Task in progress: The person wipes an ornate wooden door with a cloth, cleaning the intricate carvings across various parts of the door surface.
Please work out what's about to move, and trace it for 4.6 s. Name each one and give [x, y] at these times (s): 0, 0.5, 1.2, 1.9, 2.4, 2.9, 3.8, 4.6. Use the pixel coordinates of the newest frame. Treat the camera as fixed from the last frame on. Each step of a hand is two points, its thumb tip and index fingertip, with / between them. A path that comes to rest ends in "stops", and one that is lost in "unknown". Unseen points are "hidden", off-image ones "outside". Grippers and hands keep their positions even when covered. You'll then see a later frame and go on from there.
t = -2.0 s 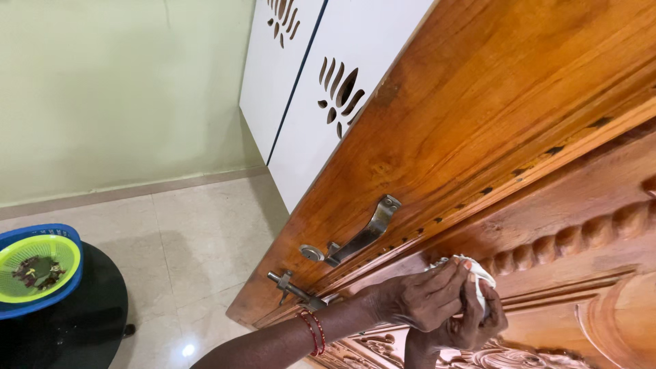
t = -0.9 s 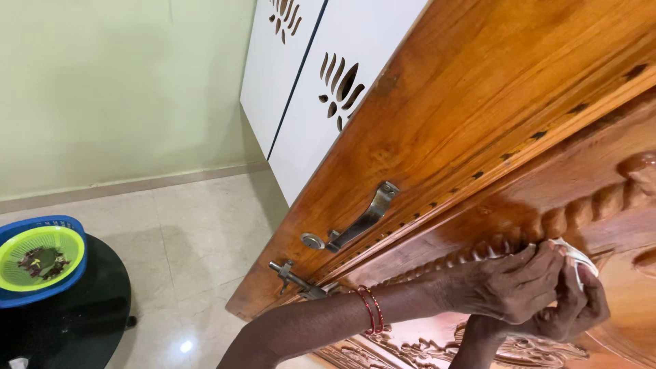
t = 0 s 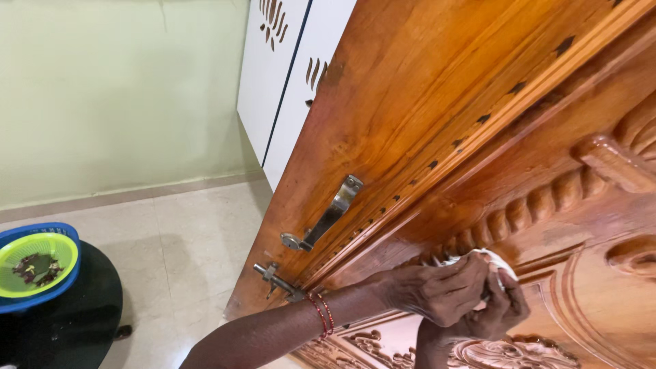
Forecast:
small white cloth: [490, 262] outside [611, 129] [517, 194] [421, 238] [409, 233] [581, 145] [520, 262]
left hand: [469, 289]/[475, 274] [623, 237]/[622, 214] [578, 145]/[586, 135] [477, 217]/[492, 201] [401, 256]/[409, 241] [396, 255]/[390, 246] [551, 188]/[557, 171] [500, 292]/[501, 278]
right hand: [472, 268]/[486, 276] [640, 183]/[644, 174] [565, 153]/[602, 149] [481, 211]/[500, 202] [400, 250]/[415, 239] [383, 240]/[398, 235] [558, 181]/[574, 170] [493, 272]/[516, 271]

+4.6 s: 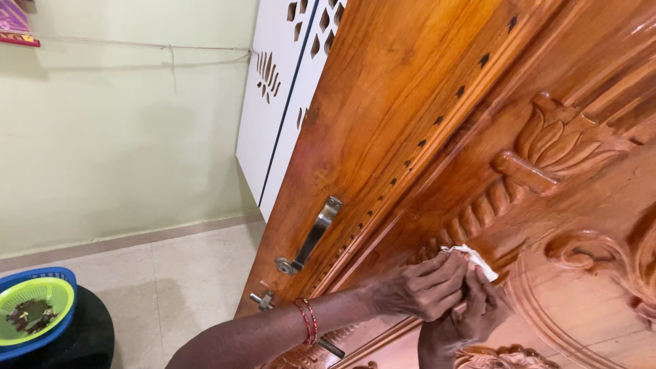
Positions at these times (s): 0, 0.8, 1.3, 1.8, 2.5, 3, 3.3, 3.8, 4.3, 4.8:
small white cloth: [474, 260] [492, 257] [449, 283] [504, 240] [515, 229] [509, 246] [451, 276] [433, 241] [446, 192] [407, 225]
left hand: [459, 288]/[459, 275] [472, 283]/[463, 275] [439, 304]/[433, 294] [482, 266]/[473, 258] [492, 251]/[487, 243] [479, 269]/[471, 262] [430, 293]/[420, 289] [413, 264]/[406, 257] [430, 226]/[430, 214] [392, 246]/[391, 238]
right hand: [453, 271]/[471, 268] [476, 270]/[487, 261] [433, 291]/[450, 291] [482, 250]/[495, 245] [493, 240]/[513, 234] [482, 261]/[499, 249] [434, 295]/[446, 279] [420, 264]/[430, 251] [438, 216]/[450, 209] [396, 242]/[405, 228]

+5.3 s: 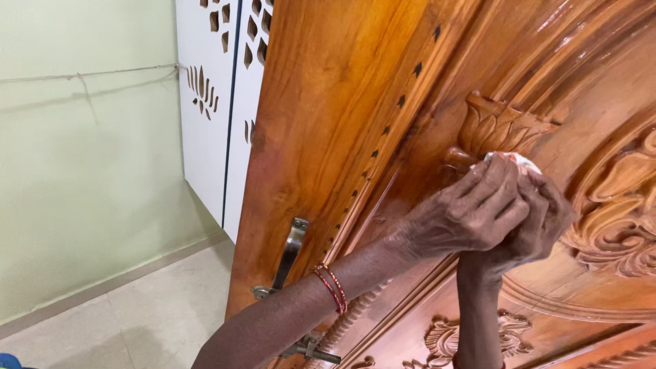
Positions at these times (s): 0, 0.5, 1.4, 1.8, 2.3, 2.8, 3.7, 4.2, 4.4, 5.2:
small white cloth: [516, 164] [486, 216] [531, 175] [558, 158] [554, 152] [546, 149] [416, 199] [493, 204] [480, 207] [538, 187]
left hand: [509, 196]/[505, 189] [480, 246]/[476, 234] [505, 209]/[505, 199] [528, 192]/[524, 185] [527, 176]/[526, 171] [514, 182]/[511, 170] [397, 225]/[401, 204] [478, 239]/[485, 221] [467, 238]/[472, 221] [517, 218]/[521, 202]
right hand: [495, 182]/[509, 183] [475, 236]/[487, 225] [501, 201]/[528, 183] [530, 184]/[559, 166] [530, 176]/[564, 160] [515, 172]/[553, 155] [399, 223]/[407, 203] [470, 224]/[485, 214] [470, 224]/[482, 210] [517, 205]/[534, 191]

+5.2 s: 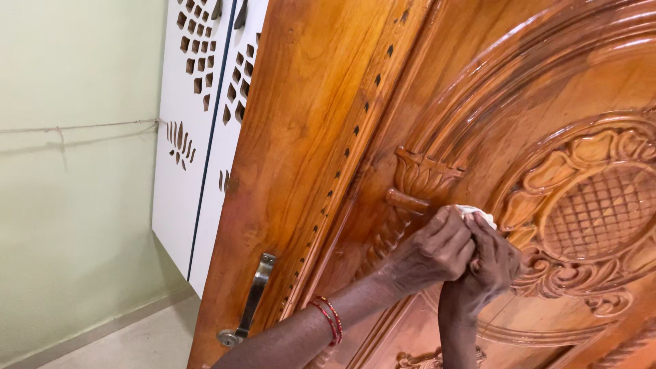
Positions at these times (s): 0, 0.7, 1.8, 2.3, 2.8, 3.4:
small white cloth: [474, 215] [489, 219] [546, 119] [546, 125] [458, 232] [450, 239]
left hand: [461, 242]/[463, 228] [473, 245]/[482, 224] [528, 133]/[540, 118] [519, 154]/[529, 138] [436, 259]/[441, 241] [430, 264]/[432, 251]
right hand: [461, 231]/[471, 218] [473, 236]/[487, 221] [537, 141]/[541, 136] [524, 154]/[535, 143] [444, 251]/[451, 235] [433, 255]/[445, 244]

